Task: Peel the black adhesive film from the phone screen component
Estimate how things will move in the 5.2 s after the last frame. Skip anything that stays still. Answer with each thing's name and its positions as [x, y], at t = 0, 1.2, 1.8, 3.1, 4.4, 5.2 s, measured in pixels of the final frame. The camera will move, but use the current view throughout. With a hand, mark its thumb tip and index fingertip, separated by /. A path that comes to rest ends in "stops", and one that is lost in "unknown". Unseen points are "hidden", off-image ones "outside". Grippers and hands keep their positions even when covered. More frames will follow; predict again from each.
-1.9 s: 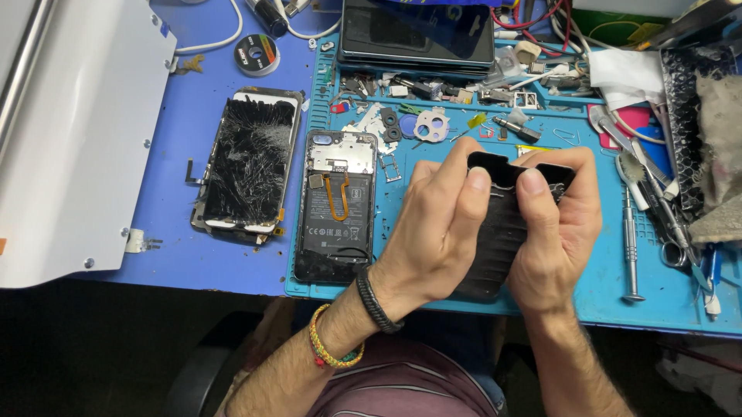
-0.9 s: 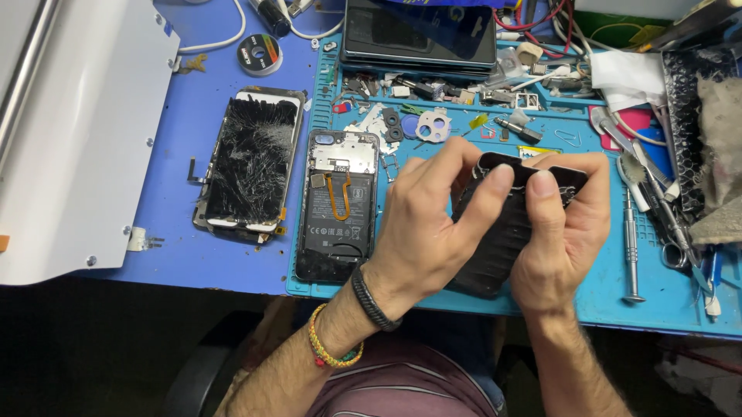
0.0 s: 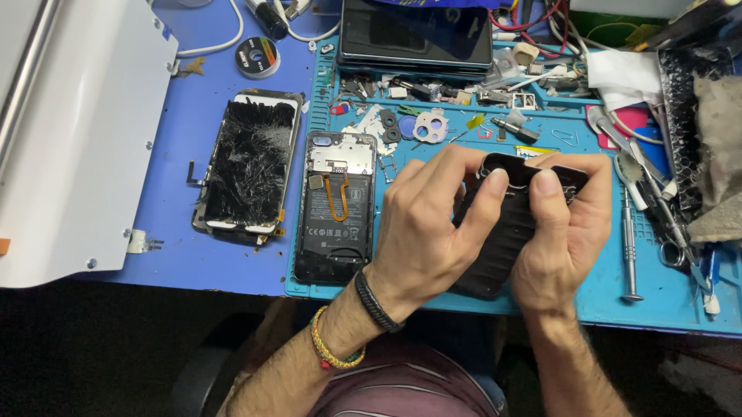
left hand: [501, 179]/[490, 179] [464, 178]/[500, 129] [476, 169]/[492, 175] [440, 149]/[499, 167] [480, 180]/[494, 183] [486, 183]/[485, 168]

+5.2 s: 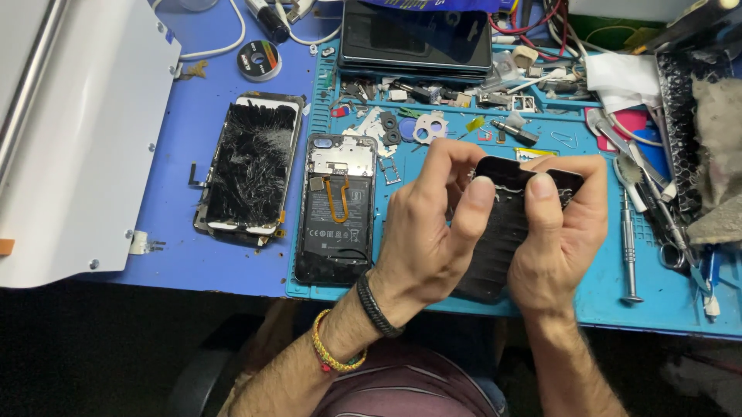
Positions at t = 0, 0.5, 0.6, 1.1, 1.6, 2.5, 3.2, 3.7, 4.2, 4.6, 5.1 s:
phone screen panel with black film: [504, 228] [509, 230] [509, 228] [509, 228] [506, 227] [510, 226] [516, 226] [517, 226] [524, 250] [529, 242] [569, 233]
left hand: [484, 185]/[484, 170] [480, 184]/[481, 189] [473, 184]/[479, 190] [484, 180]/[489, 181] [495, 173]/[490, 188] [482, 172]/[478, 184] [487, 180]/[497, 158] [488, 170]/[492, 179] [490, 190]/[478, 213] [488, 182]/[477, 202] [493, 203]/[486, 212]
right hand: [546, 179]/[538, 175] [555, 179]/[545, 175] [555, 178]/[550, 173] [556, 178]/[549, 175] [550, 179]/[545, 175] [557, 181]/[553, 175] [567, 180]/[558, 173] [565, 180]/[560, 176] [559, 200]/[550, 193] [571, 193]/[558, 184] [653, 195]/[635, 185]

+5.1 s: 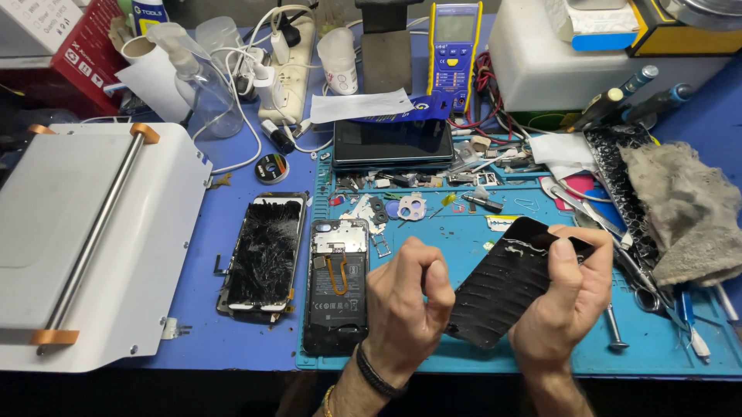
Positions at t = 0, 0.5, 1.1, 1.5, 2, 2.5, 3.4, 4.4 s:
phone screen panel with black film: [515, 284] [542, 281] [542, 281] [537, 280] [483, 253] [439, 208] [433, 217] [429, 216]
left hand: [436, 265]/[438, 272] [462, 264]/[462, 261] [489, 269]/[457, 272] [429, 276]/[463, 248] [462, 198]/[458, 221] [421, 177]/[423, 178] [417, 187]/[412, 204] [413, 185]/[404, 200]
right hand: [566, 247]/[556, 240] [612, 257]/[606, 246] [611, 251]/[603, 244] [607, 250]/[600, 240] [514, 191]/[509, 196] [457, 147]/[443, 156] [439, 168]/[443, 163] [456, 170]/[448, 172]

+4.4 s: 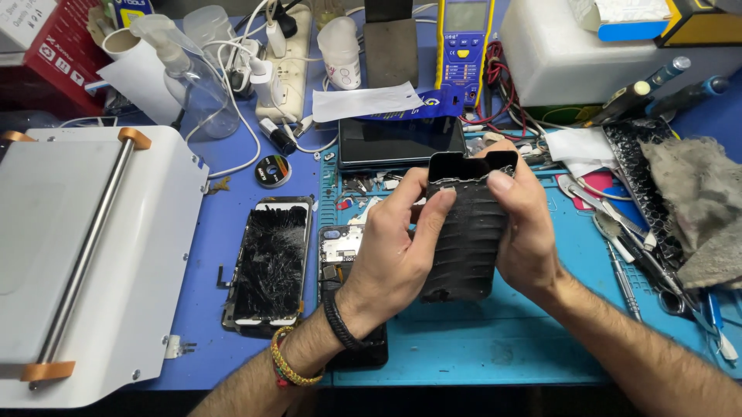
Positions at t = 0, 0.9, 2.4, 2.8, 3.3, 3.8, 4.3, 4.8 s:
left hand: [448, 195]/[436, 210] [432, 185]/[451, 194] [438, 193]/[452, 202] [434, 192]/[448, 204] [431, 189]/[435, 201] stops
right hand: [494, 177]/[480, 178] [476, 170]/[474, 180] [481, 180]/[477, 180] [506, 184]/[479, 179] [482, 165]/[457, 176] [475, 177]/[455, 187] [504, 174]/[464, 190] [502, 184]/[460, 187]

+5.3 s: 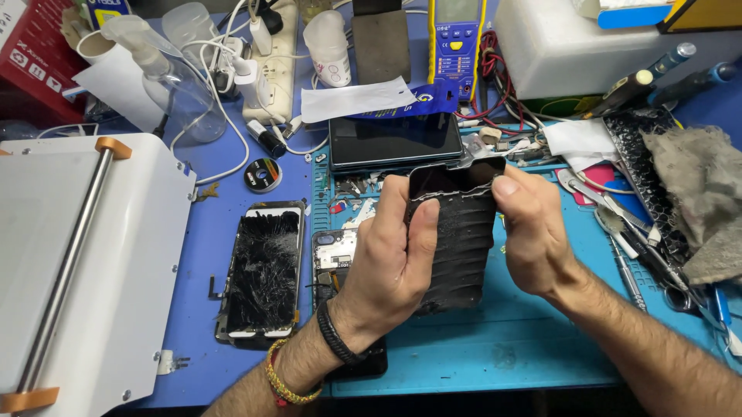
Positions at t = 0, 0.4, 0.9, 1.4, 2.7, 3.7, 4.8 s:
left hand: [423, 206]/[432, 212] [416, 203]/[429, 209] [416, 197]/[428, 201] [416, 197]/[430, 199] [416, 198]/[432, 197] [418, 204]/[437, 198] [408, 203]/[414, 191]
right hand: [517, 179]/[479, 197] [505, 180]/[477, 209] [502, 168]/[466, 191] [508, 174]/[461, 194] [495, 181]/[475, 215] [509, 212]/[467, 215] [495, 181]/[466, 199]

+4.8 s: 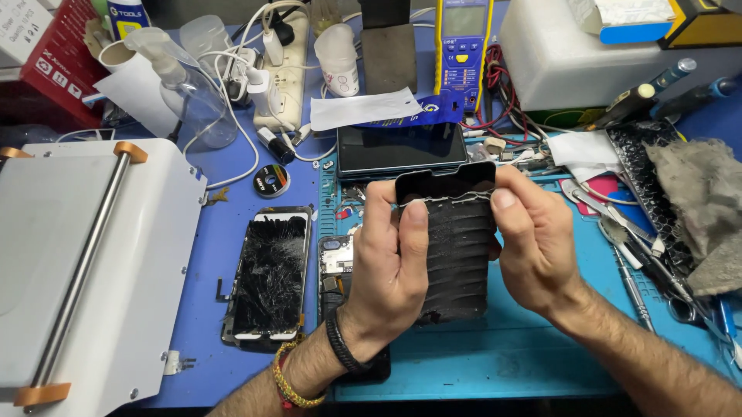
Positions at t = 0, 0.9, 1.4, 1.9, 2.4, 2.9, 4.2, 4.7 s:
phone screen panel with black film: [449, 242] [447, 235] [448, 237] [443, 234] [442, 240] [438, 240] [510, 283] [520, 291]
left hand: [415, 210]/[420, 198] [414, 203]/[418, 188] [414, 207]/[418, 196] [414, 208]/[415, 192] [410, 207]/[414, 194] [406, 209]/[408, 194] [479, 288]/[483, 262] [505, 357]/[480, 282]
right hand: [499, 190]/[470, 206] [515, 175]/[481, 186] [508, 166]/[490, 194] [489, 169]/[483, 197] [482, 196]/[472, 181] [470, 191]/[474, 191] [563, 254]/[548, 253] [565, 267]/[557, 266]

